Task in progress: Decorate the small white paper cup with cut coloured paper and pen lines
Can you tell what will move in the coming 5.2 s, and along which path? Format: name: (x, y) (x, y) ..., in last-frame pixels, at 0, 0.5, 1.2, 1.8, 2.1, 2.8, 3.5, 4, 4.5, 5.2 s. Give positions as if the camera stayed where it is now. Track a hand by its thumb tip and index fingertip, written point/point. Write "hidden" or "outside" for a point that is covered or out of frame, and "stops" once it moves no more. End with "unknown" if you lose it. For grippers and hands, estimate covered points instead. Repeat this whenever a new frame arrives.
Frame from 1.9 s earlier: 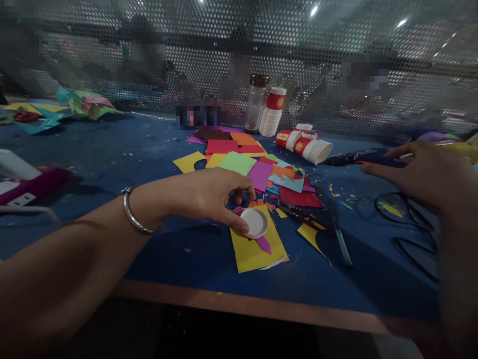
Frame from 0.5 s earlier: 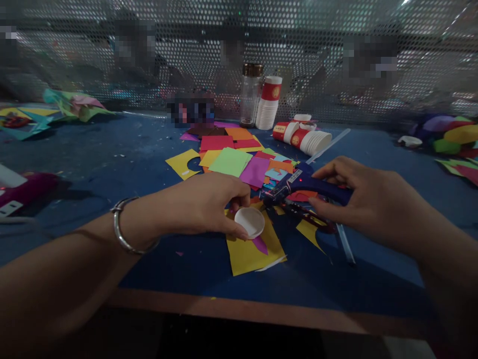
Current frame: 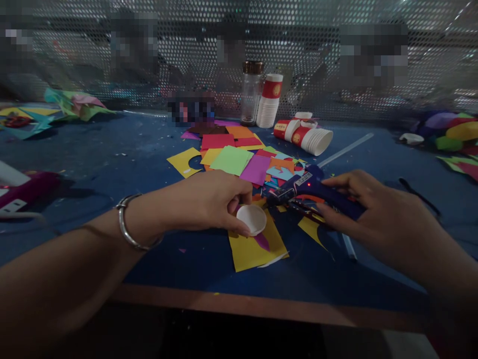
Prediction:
blue hot glue gun: (312, 186) (320, 195) (330, 208) (327, 204) (323, 197) (303, 183) (293, 178) (309, 169) (322, 158) (323, 157)
left hand: (248, 229)/(241, 212) (247, 232)/(239, 212) (249, 232)/(242, 210) (250, 234)/(243, 210) (250, 233)/(240, 212) (249, 233)/(242, 217) (249, 234)/(245, 214) (247, 222)/(242, 198) (253, 194)/(250, 200) (264, 202)/(260, 202)
right hand: (315, 203)/(323, 193) (328, 214)/(330, 202) (338, 232)/(339, 217) (333, 225)/(338, 212) (328, 216)/(333, 207) (308, 197)/(314, 192) (297, 192)/(302, 185) (313, 181)/(321, 177) (326, 175)/(335, 167) (327, 173)/(338, 164)

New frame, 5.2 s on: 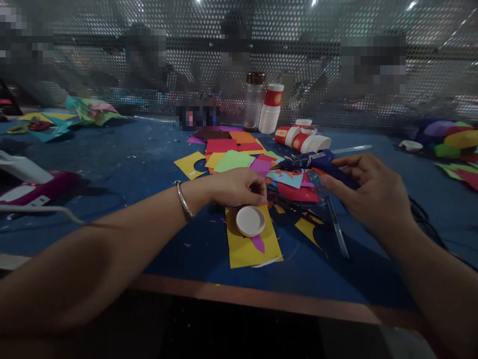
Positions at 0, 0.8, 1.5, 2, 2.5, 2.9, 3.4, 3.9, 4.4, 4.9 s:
blue hot glue gun: (318, 163) (322, 162) (322, 160) (324, 159) (322, 161) (315, 166) (306, 177) (309, 175) (312, 173) (313, 171)
small white paper cup: (250, 220) (248, 212) (245, 203) (245, 180) (242, 206) stops
yellow paper sheet: (252, 242) (253, 233) (249, 220) (251, 192) (251, 216) stops
left hand: (263, 203)/(260, 204) (248, 198)/(258, 198) (246, 187)/(244, 181) (235, 171)/(232, 160) (227, 193)/(230, 189) (240, 203)/(238, 191) (242, 222)/(249, 197) (243, 195)/(239, 181) (242, 234)/(253, 193) (250, 232)/(260, 196)
right hand: (321, 177)/(332, 170) (323, 176)/(335, 170) (324, 175)/(337, 170) (325, 177)/(337, 170) (322, 178)/(334, 171) (316, 184)/(328, 174) (313, 196)/(319, 182) (314, 193)/(322, 180) (315, 189)/(324, 179) (315, 188)/(326, 177)

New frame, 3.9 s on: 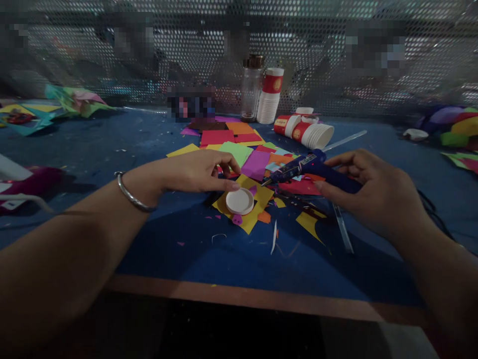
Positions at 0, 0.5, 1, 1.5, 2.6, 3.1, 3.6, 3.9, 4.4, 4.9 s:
blue hot glue gun: (311, 166) (314, 164) (316, 162) (319, 160) (315, 163) (315, 163) (315, 163) (315, 162) (310, 167) (306, 179)
left hand: (240, 189)/(236, 174) (239, 231)/(251, 187) (248, 228)/(259, 190) (242, 228)/(254, 188) (249, 229)/(254, 180) (248, 231)/(259, 181) (244, 239)/(258, 183) (246, 235)/(258, 184) (240, 213)/(245, 185) (238, 225)/(247, 196)
right hand: (316, 185)/(324, 171) (317, 181)/(328, 170) (318, 180)/(329, 168) (319, 177)/(332, 167) (319, 182)/(329, 170) (318, 183)/(328, 170) (319, 180)/(329, 171) (318, 180)/(328, 170) (315, 187)/(323, 174) (309, 197)/(320, 184)

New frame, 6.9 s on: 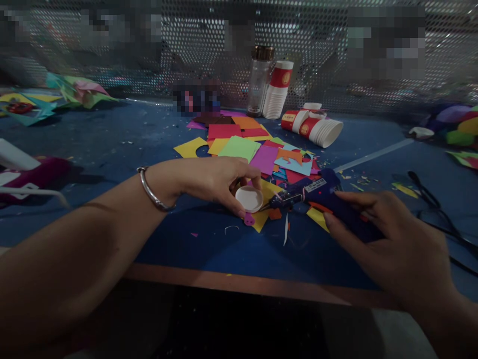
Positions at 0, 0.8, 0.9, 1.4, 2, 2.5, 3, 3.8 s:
blue hot glue gun: (323, 190) (325, 189) (325, 189) (323, 185) (317, 179) (309, 173) (324, 174) (325, 200)
right hand: (328, 212)/(332, 199) (328, 204)/(335, 196) (329, 204)/(335, 195) (329, 202)/(334, 193) (322, 195)/(327, 188) (310, 187)/(317, 180) (325, 192)/(335, 183) (328, 221)/(334, 210)

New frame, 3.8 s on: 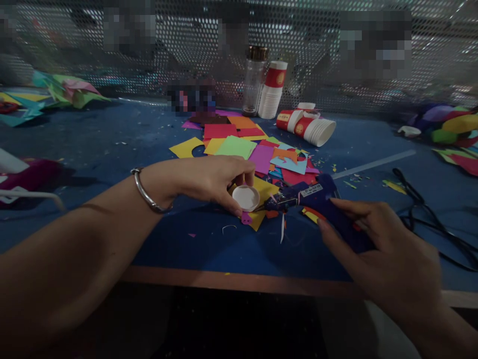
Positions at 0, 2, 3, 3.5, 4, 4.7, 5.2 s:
blue hot glue gun: (320, 197) (393, 147) (353, 88) (402, 65) (409, 75) (355, 133) (340, 138)
small white paper cup: (245, 198) (247, 195) (254, 136) (242, 134) (241, 133) (247, 135) (246, 138)
yellow paper sheet: (259, 205) (259, 205) (266, 137) (248, 133) (246, 130) (250, 128) (253, 127)
left hand: (246, 218)/(247, 190) (251, 211)/(250, 184) (262, 140)/(244, 120) (236, 134)/(237, 127) (236, 128)/(241, 128) (236, 133)/(247, 130) (240, 130)/(249, 128)
right hand: (323, 218)/(328, 207) (378, 182)/(394, 187) (356, 103)/(362, 105) (404, 96)/(419, 90) (394, 88)/(394, 105) (322, 147)/(327, 167) (312, 155)/(327, 183)

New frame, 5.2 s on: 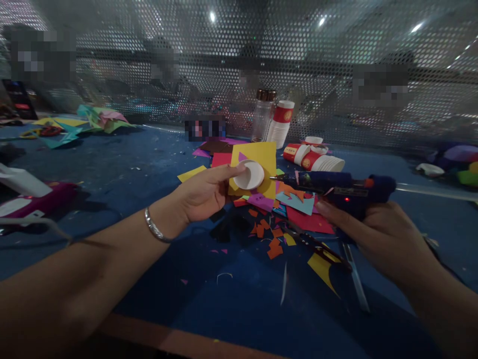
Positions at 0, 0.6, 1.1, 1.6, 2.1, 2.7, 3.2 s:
blue hot glue gun: (346, 191) (335, 196) (335, 197) (336, 197) (335, 199) stops
small white paper cup: (249, 176) (248, 182) stops
yellow paper sheet: (257, 167) (255, 175) stops
left hand: (245, 168)/(253, 167) (248, 171)/(256, 174) (250, 172)/(254, 174) (250, 174)/(252, 176) (252, 175)/(253, 176) stops
right hand: (316, 206)/(334, 235) (309, 209)/(309, 224) (309, 211)/(327, 239) (310, 209)/(316, 227) (312, 212)/(327, 235) (314, 212)/(335, 239) (317, 213)/(342, 244)

